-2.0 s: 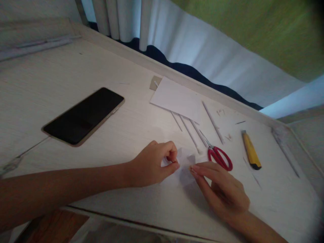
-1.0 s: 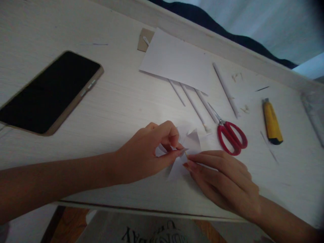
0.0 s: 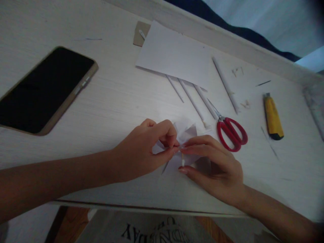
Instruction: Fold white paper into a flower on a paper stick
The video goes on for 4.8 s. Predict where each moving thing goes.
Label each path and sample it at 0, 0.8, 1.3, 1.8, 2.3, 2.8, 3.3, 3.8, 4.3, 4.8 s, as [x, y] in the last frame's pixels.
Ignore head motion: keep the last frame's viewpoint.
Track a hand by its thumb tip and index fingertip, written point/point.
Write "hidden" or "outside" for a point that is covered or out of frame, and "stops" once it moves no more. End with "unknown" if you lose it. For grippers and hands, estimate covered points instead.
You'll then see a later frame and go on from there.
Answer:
left hand: [175, 148]/[171, 147] [177, 149]/[177, 146] [182, 162]/[182, 156] [183, 165]/[183, 158] [185, 168]/[184, 159] [184, 169]/[182, 160] [182, 171]/[179, 166] [183, 171]/[181, 162] [184, 170]/[179, 160] [184, 173]/[180, 165]
right hand: [183, 170]/[183, 153] [185, 169]/[184, 149] [185, 170]/[186, 152] [188, 173]/[188, 154] [186, 172]/[187, 154] [187, 172]/[187, 156] [187, 172]/[184, 162] [186, 173]/[186, 153] [198, 170]/[192, 146] [191, 164]/[188, 156]

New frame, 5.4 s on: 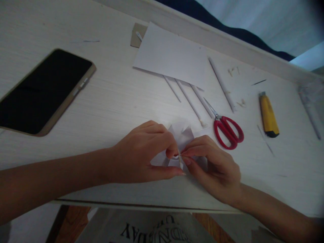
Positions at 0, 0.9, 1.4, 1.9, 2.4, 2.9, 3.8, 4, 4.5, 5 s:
folded white paper flower: [182, 148] [181, 149] [181, 151] [183, 163] [180, 164] [175, 172] [175, 168] [177, 166] [173, 167] [172, 169]
short white-tipped stick: [181, 162] [179, 163] [181, 165] [183, 167] [181, 163] [178, 160] [178, 158] [180, 154] [178, 158] [177, 158]
left hand: [180, 172]/[170, 160] [179, 170]/[169, 164] [178, 170]/[171, 166] [172, 167]/[175, 167] [166, 159]/[174, 161] [172, 154]/[179, 155] [175, 147]/[176, 149] [177, 146]/[178, 146] [180, 150]/[179, 151] [178, 150]/[176, 152]
right hand: [187, 163]/[183, 159] [187, 166]/[183, 163] [192, 162]/[185, 157] [186, 139]/[176, 126] [188, 151]/[180, 145] [185, 163]/[175, 154] [192, 167]/[187, 158] [194, 162]/[186, 159] [189, 164]/[183, 161] [185, 168]/[183, 163]

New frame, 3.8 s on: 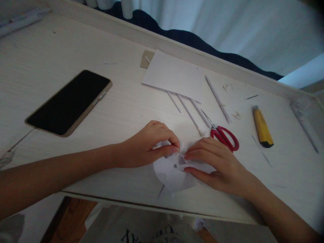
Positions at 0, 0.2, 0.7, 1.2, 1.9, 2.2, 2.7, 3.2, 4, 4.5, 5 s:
left hand: [175, 150]/[176, 152] [177, 149]/[178, 150] [179, 153]/[178, 154] [178, 152]/[176, 155] [180, 153]/[176, 155] [181, 154]/[180, 155] [175, 164]/[176, 161] [174, 163]/[176, 163] [175, 159]/[177, 161] stops
right hand: [190, 170]/[186, 161] [192, 165]/[185, 162] [188, 168]/[182, 163] [184, 171]/[182, 165] [182, 172]/[175, 164] [181, 173]/[175, 165] [183, 170]/[179, 161] [183, 169]/[180, 160] [185, 170]/[188, 153] [184, 167]/[185, 162] [185, 167]/[181, 152]

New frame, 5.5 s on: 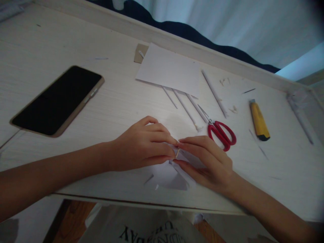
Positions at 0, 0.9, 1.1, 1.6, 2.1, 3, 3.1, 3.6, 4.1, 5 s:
folded white paper flower: [171, 168] [171, 169] [171, 169] [171, 169] [171, 168] [173, 164] stops
right hand: [181, 164]/[179, 146] [184, 166]/[177, 151] [184, 165]/[177, 152] [184, 165]/[177, 152] [184, 164]/[177, 153] [182, 160]/[177, 153] [182, 160]/[178, 152] [184, 160]/[181, 156] [184, 161]/[183, 158] [185, 160]/[180, 156]

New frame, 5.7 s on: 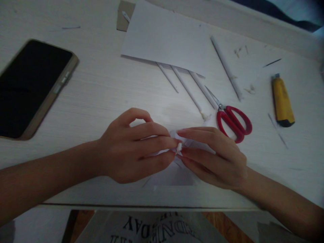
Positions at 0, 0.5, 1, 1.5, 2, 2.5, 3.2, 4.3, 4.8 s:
left hand: [167, 156]/[171, 159] [168, 157]/[170, 159] [168, 161]/[171, 161] [167, 160]/[170, 161] [167, 165]/[172, 162] [165, 163]/[169, 160] [167, 159]/[171, 162] [168, 161]/[171, 160] [169, 163]/[169, 161]
right hand: [184, 156]/[180, 155] [184, 156]/[182, 157] [186, 156]/[181, 156] [183, 157]/[181, 156] [184, 157]/[182, 148] [184, 160]/[179, 157] [186, 159]/[177, 148] [186, 162]/[177, 154] [186, 161]/[176, 155]

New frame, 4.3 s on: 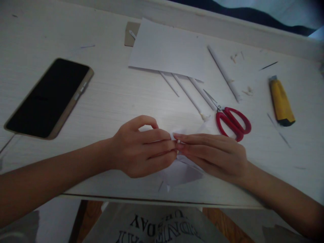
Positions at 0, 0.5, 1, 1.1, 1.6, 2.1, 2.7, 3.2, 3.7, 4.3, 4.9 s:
left hand: [170, 155]/[173, 155] [171, 157]/[172, 156] [170, 155]/[171, 154] [171, 155]/[172, 154] [171, 157]/[171, 155] [171, 159]/[171, 157] [173, 155]/[172, 154] [173, 155]/[171, 154] [172, 156]/[173, 154] [174, 151]/[177, 151] [174, 151]/[176, 147]
right hand: [187, 157]/[179, 150] [187, 157]/[178, 151] [188, 157]/[180, 149] [187, 157]/[179, 150] [191, 158]/[179, 155] [191, 159]/[178, 159] [187, 157]/[179, 144] [186, 156]/[176, 144] [186, 156]/[177, 144] [188, 152]/[180, 137] [188, 153]/[180, 138]

